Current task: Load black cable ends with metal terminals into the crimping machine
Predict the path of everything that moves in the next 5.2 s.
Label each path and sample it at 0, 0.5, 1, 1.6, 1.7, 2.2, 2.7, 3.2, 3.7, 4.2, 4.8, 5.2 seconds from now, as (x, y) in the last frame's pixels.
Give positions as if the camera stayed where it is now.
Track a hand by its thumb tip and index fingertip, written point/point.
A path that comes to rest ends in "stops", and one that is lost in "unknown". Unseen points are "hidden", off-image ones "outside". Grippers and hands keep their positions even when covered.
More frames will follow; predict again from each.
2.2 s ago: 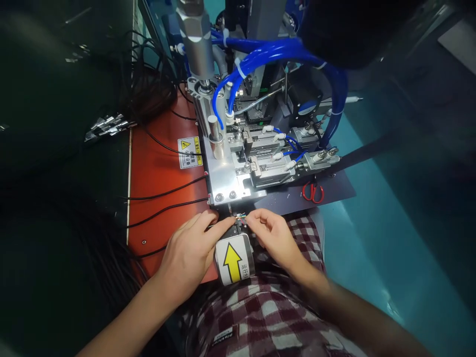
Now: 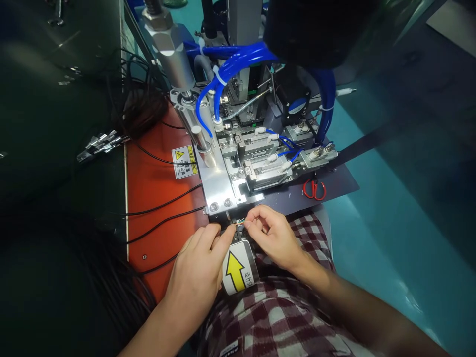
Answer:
right hand: (248, 222)/(248, 226) (246, 219)/(249, 226) (241, 219)/(244, 225) (247, 210)/(244, 223) (244, 214)/(245, 225) (243, 216)/(246, 228) (241, 216)/(245, 224) (240, 215)/(243, 225) (242, 216)/(245, 223) (244, 213)/(246, 225) (242, 216)/(244, 223) (247, 220)/(246, 227)

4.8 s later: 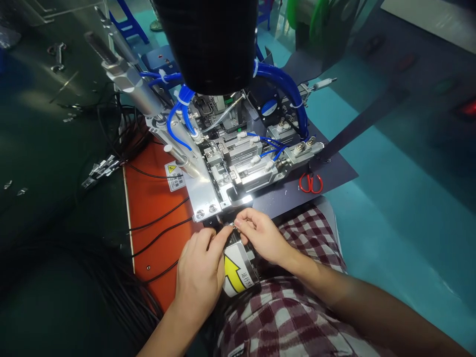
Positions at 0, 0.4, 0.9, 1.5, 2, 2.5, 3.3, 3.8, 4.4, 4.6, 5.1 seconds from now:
black cable with metal terminal: (160, 275) (162, 274) (163, 271) (157, 276) (150, 283) (147, 244) stops
black cable with metal terminal: hidden hidden hidden hidden hidden hidden hidden (152, 293) (128, 287) (132, 290) (133, 291)
left hand: (216, 245)/(229, 228) (217, 245)/(230, 228) (217, 245)/(229, 228) (212, 252)/(224, 232) (185, 290)/(183, 258) (177, 251)/(177, 224) (129, 319)/(139, 328) (120, 296)/(132, 288) (214, 272)/(221, 268) (218, 270)/(228, 273) (216, 267)/(223, 270)
right hand: (233, 220)/(237, 227) (238, 224)/(239, 230) (238, 226)/(237, 228) (234, 222)/(236, 229) (236, 218)/(238, 229) (280, 219)/(273, 229) outside (193, 334)/(193, 305) (228, 268)/(234, 278) (230, 261)/(233, 274) (224, 258)/(231, 260)

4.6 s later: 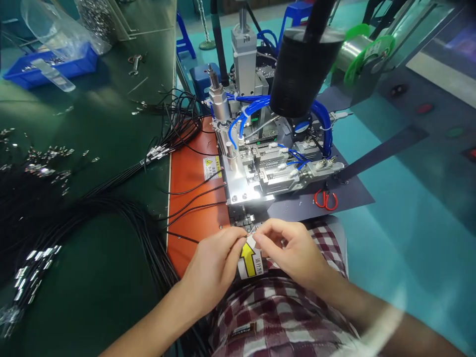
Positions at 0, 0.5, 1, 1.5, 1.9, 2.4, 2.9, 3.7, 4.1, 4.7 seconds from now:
left hand: (244, 240)/(250, 246) (241, 239)/(244, 245) (240, 242)/(246, 245) (240, 240)/(247, 239) (240, 240)/(243, 238) (244, 239)/(244, 238) (234, 229)/(235, 236) (242, 238)/(237, 240) (245, 241)/(241, 243) (243, 241)/(243, 240)
right hand: (254, 236)/(255, 247) (251, 232)/(254, 236) (249, 235)/(252, 238) (250, 234)/(252, 239) (243, 240)/(244, 245) (244, 248)/(242, 255) (241, 244)/(240, 251) (247, 243)/(248, 241) (250, 240)/(249, 246) (246, 237)/(249, 245)

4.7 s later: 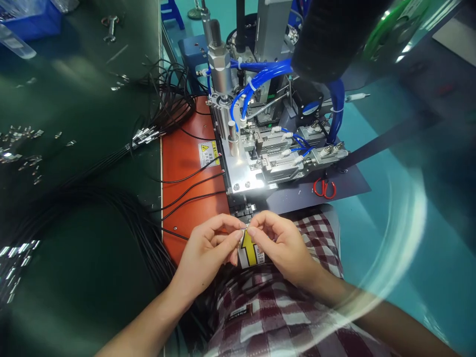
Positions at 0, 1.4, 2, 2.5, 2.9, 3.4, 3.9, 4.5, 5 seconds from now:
black cable with metal terminal: (176, 234) (175, 234) (175, 237) (179, 229) (186, 219) stops
left hand: (246, 232)/(245, 231) (243, 226)/(239, 230) (248, 231)/(241, 241) (255, 224)/(248, 230) (256, 216)/(252, 216) (244, 212)/(251, 208) stops
right hand: (249, 228)/(252, 236) (245, 229)/(248, 237) (244, 230)/(250, 238) (252, 222)/(258, 229) (261, 209)/(266, 217) (259, 204)/(263, 211) stops

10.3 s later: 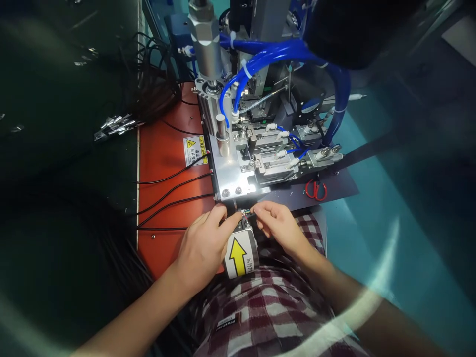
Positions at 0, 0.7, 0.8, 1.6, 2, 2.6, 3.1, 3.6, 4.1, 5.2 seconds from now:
black cable with metal terminal: (163, 229) (163, 229) (163, 228) (164, 227) (164, 227) (166, 227) (166, 227) (160, 230) (161, 229) (169, 207)
left hand: (232, 225)/(241, 213) (231, 223)/(239, 216) (229, 223)/(238, 216) (231, 222)/(239, 214) (230, 223)/(238, 214) (230, 228)/(239, 217) (230, 226)/(242, 215) (213, 235)/(227, 218) (188, 255)/(197, 226) (152, 320)/(153, 335)
right hand: (249, 209)/(252, 218) (249, 209)/(251, 216) (250, 205)/(250, 215) (247, 204)/(251, 217) (247, 208)/(251, 216) (245, 207)/(250, 216) (245, 205)/(251, 216) (246, 206)/(250, 215) (249, 203)/(250, 215) outside/(191, 356)

